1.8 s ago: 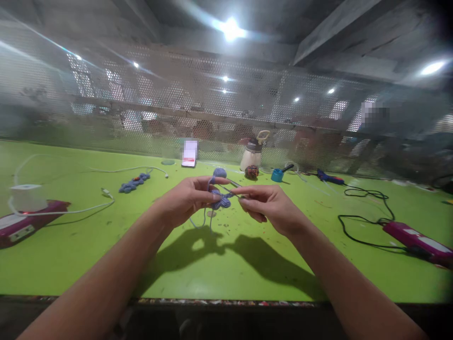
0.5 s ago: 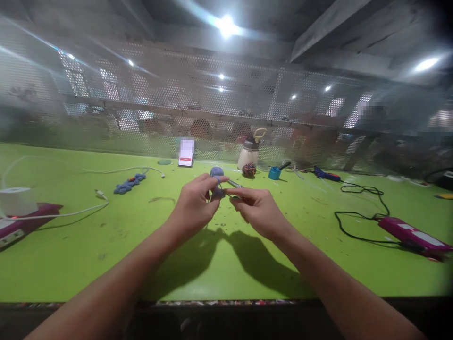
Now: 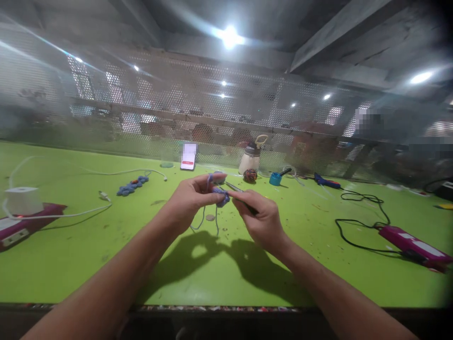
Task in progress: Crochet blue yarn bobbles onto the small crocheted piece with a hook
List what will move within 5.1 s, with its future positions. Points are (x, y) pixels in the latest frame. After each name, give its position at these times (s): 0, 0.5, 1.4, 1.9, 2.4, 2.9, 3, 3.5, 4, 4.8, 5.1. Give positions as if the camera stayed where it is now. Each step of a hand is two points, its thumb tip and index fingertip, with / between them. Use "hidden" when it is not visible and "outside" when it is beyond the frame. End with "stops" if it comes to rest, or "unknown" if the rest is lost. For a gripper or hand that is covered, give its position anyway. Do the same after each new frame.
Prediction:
small blue crocheted piece: (222, 197) (215, 197) (219, 200) (220, 199) (219, 204) (217, 206) (218, 205) (220, 204) (219, 207) (219, 203) (220, 208)
left hand: (228, 195)/(226, 176) (219, 195)/(219, 187) (224, 202)/(223, 172) (225, 198)/(223, 177) (230, 201)/(224, 178) (229, 205)/(227, 183) (229, 205)/(226, 181) (226, 197)/(226, 182) (228, 203)/(226, 183) (227, 196)/(223, 179) (226, 204)/(230, 180)
right hand: (236, 203)/(224, 193) (240, 204)/(222, 195) (235, 204)/(226, 192) (235, 205)/(225, 192) (233, 206)/(224, 195) (231, 207)/(223, 198) (231, 207)/(224, 198) (232, 206)/(224, 197) (231, 206)/(223, 197) (233, 204)/(225, 194) (229, 208)/(223, 202)

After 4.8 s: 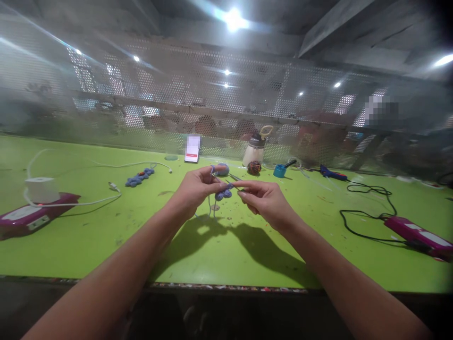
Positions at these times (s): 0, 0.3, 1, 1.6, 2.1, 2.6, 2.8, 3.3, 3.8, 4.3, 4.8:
left hand: (232, 186)/(228, 169) (231, 193)/(234, 171) (230, 185)/(228, 167) (230, 185)/(230, 170) (229, 186)/(231, 173) (230, 184)/(220, 182) (232, 185)/(223, 173) (235, 189)/(222, 155) (233, 187)/(212, 155) (237, 194)/(217, 152) (235, 194)/(216, 159)
right hand: (237, 194)/(229, 184) (234, 198)/(227, 192) (235, 193)/(230, 183) (248, 189)/(239, 187) (248, 191)/(240, 188) (243, 191)/(239, 185) (242, 191)/(238, 186) (241, 190)/(233, 179) (242, 191)/(235, 180) (237, 196)/(230, 187) (238, 196)/(232, 188)

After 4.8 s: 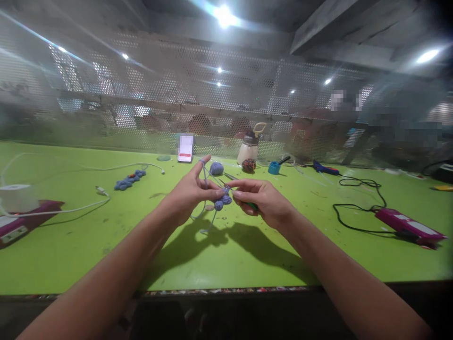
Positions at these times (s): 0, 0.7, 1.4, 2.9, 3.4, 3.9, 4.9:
small blue crocheted piece: (223, 199) (221, 196) (223, 194) (216, 203) (222, 186) (216, 192) (216, 193)
green-handled crochet hook: (239, 197) (235, 193) (236, 186) (239, 199) (231, 190) (235, 194) (233, 191)
left hand: (228, 194)/(208, 158) (223, 193)/(214, 150) (225, 190)/(217, 167) (222, 195)/(225, 178) (224, 188)/(227, 165) (221, 189)/(217, 164) (218, 192)/(217, 174)
right hand: (231, 196)/(225, 188) (230, 196)/(224, 189) (232, 189)/(226, 178) (240, 200)/(221, 199) (226, 191)/(221, 187) (232, 194)/(218, 187) (229, 194)/(222, 185)

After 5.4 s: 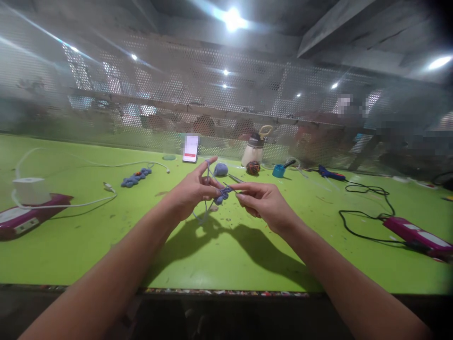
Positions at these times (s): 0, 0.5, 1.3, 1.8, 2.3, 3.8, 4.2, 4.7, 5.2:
small blue crocheted piece: (222, 195) (223, 200) (223, 198) (225, 198) (224, 203) (225, 194) (224, 192) (229, 195) (231, 197)
green-handled crochet hook: (239, 193) (240, 196) (242, 196) (242, 194) (241, 197) (253, 189) (253, 189) (243, 189) (246, 192)
left hand: (223, 195)/(216, 160) (226, 200)/(218, 163) (231, 195)/(216, 156) (234, 197)/(220, 158) (233, 201)/(222, 161) (232, 191)/(222, 155) (231, 188)/(224, 158) (234, 191)/(232, 170) (236, 196)/(225, 160)
right hand: (235, 197)/(227, 188) (236, 201)/(227, 193) (237, 199)/(228, 193) (238, 198)/(230, 192) (238, 203)/(229, 196) (249, 191)/(241, 188) (250, 192)/(242, 189) (243, 194)/(239, 189) (239, 194)/(230, 179)

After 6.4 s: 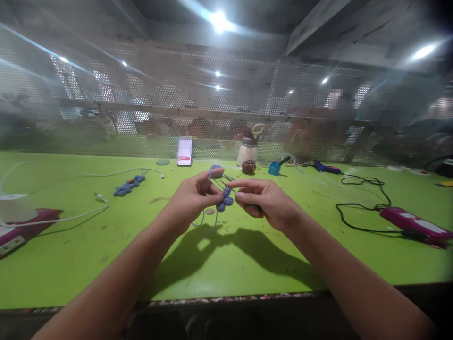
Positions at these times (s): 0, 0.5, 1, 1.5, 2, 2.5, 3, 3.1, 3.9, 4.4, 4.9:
small blue crocheted piece: (225, 200) (227, 188) (225, 195) (220, 198) (218, 205) (219, 204) (220, 190) (221, 194) (209, 200) (215, 199) (215, 197)
green-handled crochet hook: (239, 193) (241, 200) (237, 191) (238, 193) (244, 200) (241, 203) (232, 195) (232, 194) (232, 202) (232, 195) (233, 193)
left hand: (231, 197)/(224, 170) (225, 195)/(237, 174) (225, 192)/(226, 176) (223, 193)/(228, 178) (225, 200)/(231, 190) (226, 204)/(230, 196) (225, 191)/(226, 175) (227, 190)/(224, 176) (214, 198)/(213, 193) (219, 200)/(224, 186) (218, 198)/(222, 176)
right hand: (234, 196)/(227, 188) (231, 195)/(229, 188) (233, 190)/(228, 177) (238, 199)/(226, 191) (243, 205)/(228, 203) (243, 204)/(224, 205) (225, 196)/(222, 191) (226, 196)/(222, 190) (231, 207)/(213, 201) (228, 201)/(219, 191) (230, 200)/(221, 188)

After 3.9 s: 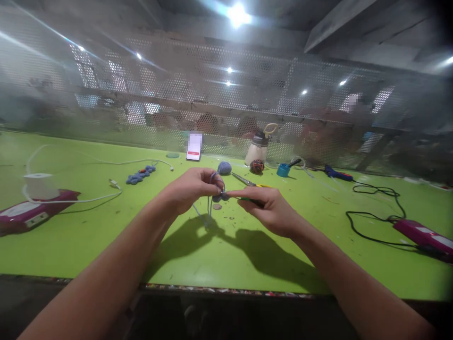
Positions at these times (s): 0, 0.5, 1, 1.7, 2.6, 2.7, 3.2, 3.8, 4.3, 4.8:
small blue crocheted piece: (220, 195) (225, 195) (225, 192) (225, 194) (230, 190) stops
green-handled crochet hook: (242, 198) (243, 191) (244, 190) (244, 193) (245, 186) stops
left hand: (224, 193)/(224, 188) (229, 195)/(234, 183) (229, 193)/(233, 172) (236, 190)/(233, 170) (236, 184)/(236, 168) (237, 186)/(238, 169) (239, 188)/(237, 169) (236, 186)/(238, 169) (235, 189)/(238, 168) (239, 186)/(237, 171)
right hand: (241, 203)/(223, 196) (239, 198)/(230, 187) (241, 196)/(232, 184) (241, 198)/(232, 188) (241, 191)/(237, 181) (241, 191)/(237, 181) (241, 190)/(237, 182) (241, 189)/(237, 179) (239, 191)/(233, 180) (239, 192)/(235, 182)

